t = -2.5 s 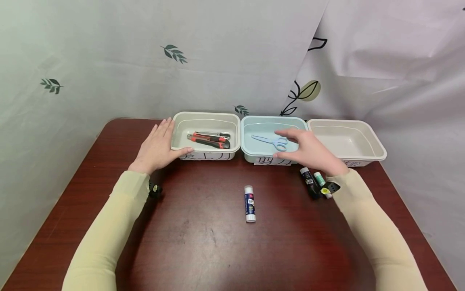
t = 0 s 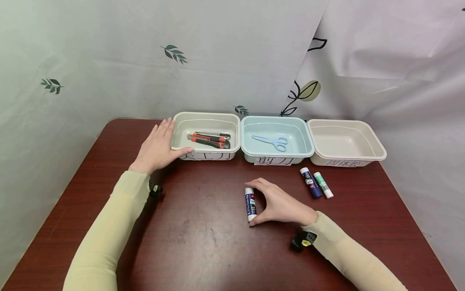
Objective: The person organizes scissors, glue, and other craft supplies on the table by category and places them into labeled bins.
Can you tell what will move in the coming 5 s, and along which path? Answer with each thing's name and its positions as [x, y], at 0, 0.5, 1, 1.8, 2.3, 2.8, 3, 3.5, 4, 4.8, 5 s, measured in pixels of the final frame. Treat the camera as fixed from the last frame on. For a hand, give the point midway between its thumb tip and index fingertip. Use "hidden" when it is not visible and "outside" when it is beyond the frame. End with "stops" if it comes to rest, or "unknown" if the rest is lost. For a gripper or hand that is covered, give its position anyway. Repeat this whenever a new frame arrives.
white glue stick with blue label: [251, 205] [252, 205] [256, 193] [287, 159] [313, 144] [329, 138] [331, 137] [329, 146] stops
right hand: [244, 206] [245, 205] [251, 193] [284, 157] [309, 142] [325, 137] [328, 136] [332, 133] [334, 132] [329, 148] [327, 154]

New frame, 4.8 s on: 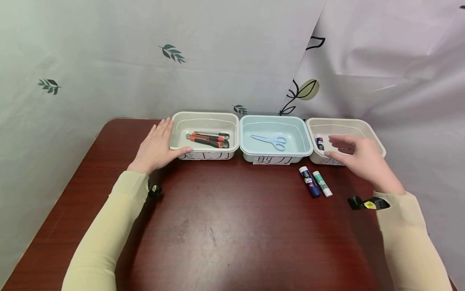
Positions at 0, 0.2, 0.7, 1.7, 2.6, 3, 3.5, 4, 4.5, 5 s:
green and white glue stick: [323, 184] [323, 184] [323, 184] [324, 184] [326, 182] [331, 177] [340, 164] [347, 150] [352, 136] [354, 129]
right hand: [327, 147] [326, 153] [323, 170] [320, 181] [323, 179] [327, 173] [338, 160] [345, 147] [351, 132] [353, 124]

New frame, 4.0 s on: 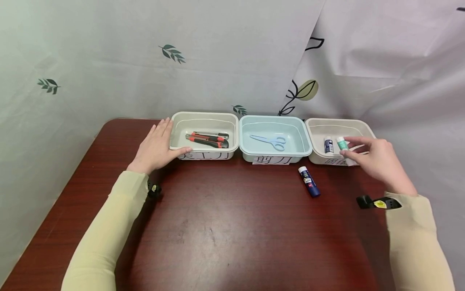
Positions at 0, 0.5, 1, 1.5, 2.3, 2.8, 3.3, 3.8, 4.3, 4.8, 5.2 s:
green and white glue stick: [346, 150] [351, 136] [353, 129] [351, 149] stops
right hand: [344, 147] [349, 133] [352, 124] [352, 123] [343, 128] [338, 131] [330, 139] [314, 156] [308, 172] [306, 181] [306, 182]

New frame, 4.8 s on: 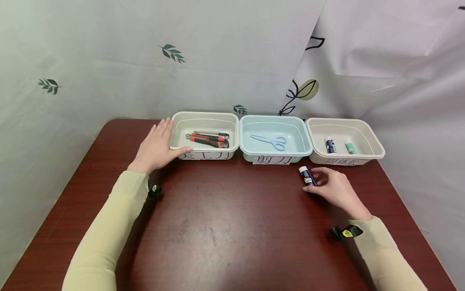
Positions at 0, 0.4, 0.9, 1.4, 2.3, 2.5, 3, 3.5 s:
dark blue glue stick: [310, 181] [309, 181] [309, 181] [311, 179] [318, 172] [321, 168] [334, 160] [347, 145]
right hand: [307, 181] [307, 182] [308, 182] [309, 181] [316, 174] [320, 170] [332, 161] [345, 144]

